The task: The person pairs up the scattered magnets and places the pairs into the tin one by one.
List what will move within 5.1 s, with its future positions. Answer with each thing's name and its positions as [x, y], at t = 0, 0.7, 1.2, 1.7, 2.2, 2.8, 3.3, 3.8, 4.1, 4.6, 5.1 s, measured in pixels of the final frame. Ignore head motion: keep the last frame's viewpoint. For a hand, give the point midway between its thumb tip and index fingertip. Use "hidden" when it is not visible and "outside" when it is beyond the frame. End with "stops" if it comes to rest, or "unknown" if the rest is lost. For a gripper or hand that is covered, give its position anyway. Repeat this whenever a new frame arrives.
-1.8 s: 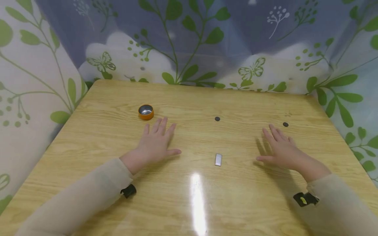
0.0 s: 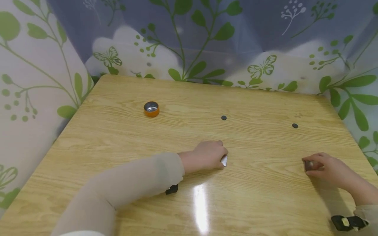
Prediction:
silver rectangular magnet: [224, 161] [226, 160] [229, 160] [230, 161] [232, 161] [235, 161] [238, 162] [240, 162] [241, 161] [243, 162] [247, 162]
silver rectangular magnet: [308, 165] [306, 166] [305, 166] [303, 165] [302, 165] [298, 164] [296, 164] [295, 164] [295, 164] [293, 163] [291, 163]
left hand: [222, 161] [226, 159] [227, 159] [228, 160] [230, 160] [232, 161] [235, 161] [237, 161] [237, 161] [240, 161] [242, 162]
right hand: [298, 165] [299, 164] [298, 164] [297, 164] [296, 164] [291, 163] [289, 163] [289, 163] [288, 163] [285, 162] [284, 162]

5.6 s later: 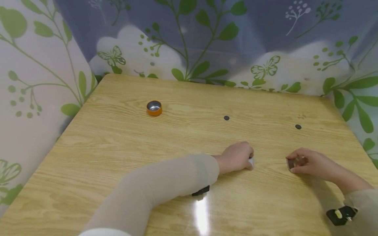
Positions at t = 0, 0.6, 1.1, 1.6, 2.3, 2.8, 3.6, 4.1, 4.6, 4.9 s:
silver rectangular magnet: [252, 162] [254, 162] [257, 162] [258, 163] [260, 163] [262, 163] [266, 164] [265, 162] stops
silver rectangular magnet: [291, 164] [285, 164] [283, 164] [280, 165] [274, 165] [274, 165] [270, 164] [270, 163] stops
left hand: [247, 162] [250, 163] [253, 163] [254, 163] [255, 163] [256, 163] [261, 164] [260, 163] [251, 153] [234, 143]
right hand: [284, 162] [279, 162] [277, 162] [274, 163] [270, 162] [270, 163] [266, 163] stops

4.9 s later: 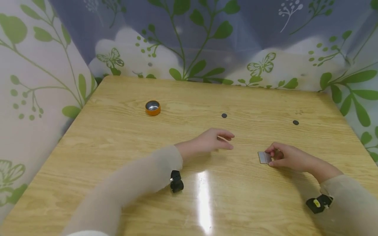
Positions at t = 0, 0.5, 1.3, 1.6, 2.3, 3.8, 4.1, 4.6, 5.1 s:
silver rectangular magnet: [261, 157] [260, 156] [260, 156] [261, 156] [261, 156] [267, 153] [266, 146] [261, 141] [253, 139]
silver rectangular magnet: [268, 157] [267, 156] [267, 156] [267, 156] [268, 156] [271, 157] [269, 151] [265, 147] [256, 144]
left hand: [231, 140] [202, 134] [165, 127] [151, 118] [154, 106] [154, 114] stops
right hand: [264, 157] [263, 156] [262, 155] [262, 155] [262, 155] [268, 149] [268, 144] [264, 140] [256, 137]

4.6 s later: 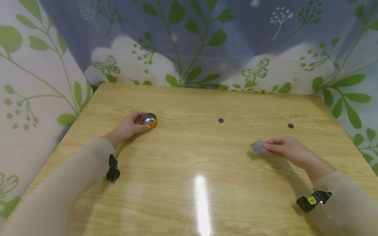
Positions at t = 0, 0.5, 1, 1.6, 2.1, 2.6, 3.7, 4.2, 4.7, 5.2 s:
silver rectangular magnet: [258, 145] [249, 142] [241, 138] [230, 133] [223, 131] [214, 128] [199, 123] [193, 121] [186, 118] [180, 118]
silver rectangular magnet: [261, 150] [252, 148] [244, 143] [233, 139] [225, 136] [216, 134] [201, 128] [195, 126] [188, 124] [182, 123]
right hand: [260, 143] [253, 141] [244, 136] [234, 133] [227, 131] [219, 129] [205, 124] [199, 121] [192, 120] [186, 119]

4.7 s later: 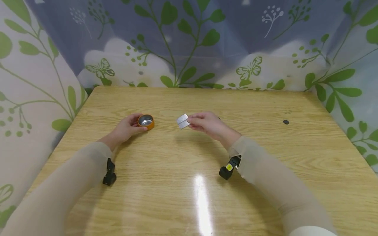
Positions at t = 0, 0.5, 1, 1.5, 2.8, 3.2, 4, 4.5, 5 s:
silver rectangular magnet: [182, 119] [176, 119] [168, 118] [163, 117] [150, 113] [151, 115] [146, 117] [144, 119] [144, 120]
silver rectangular magnet: [184, 125] [178, 124] [171, 123] [166, 122] [152, 119] [152, 119] [149, 120] [147, 122] [147, 123]
right hand: [189, 120] [182, 119] [175, 118] [171, 118] [157, 114] [157, 115] [152, 118] stops

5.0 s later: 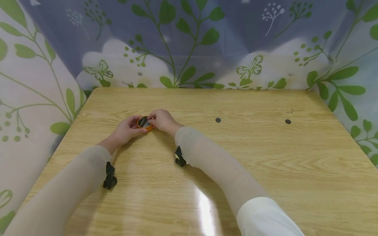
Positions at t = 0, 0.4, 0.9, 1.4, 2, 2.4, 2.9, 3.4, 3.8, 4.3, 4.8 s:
left hand: [148, 123] [147, 123] [148, 123] [148, 121] [163, 118] [175, 122] [187, 126] [198, 126] [204, 124] [213, 121] [218, 120]
right hand: [151, 120] [154, 121] [171, 121] [202, 125] [235, 129] [249, 131] [264, 130] [277, 130] [284, 130] [286, 125] [284, 124]

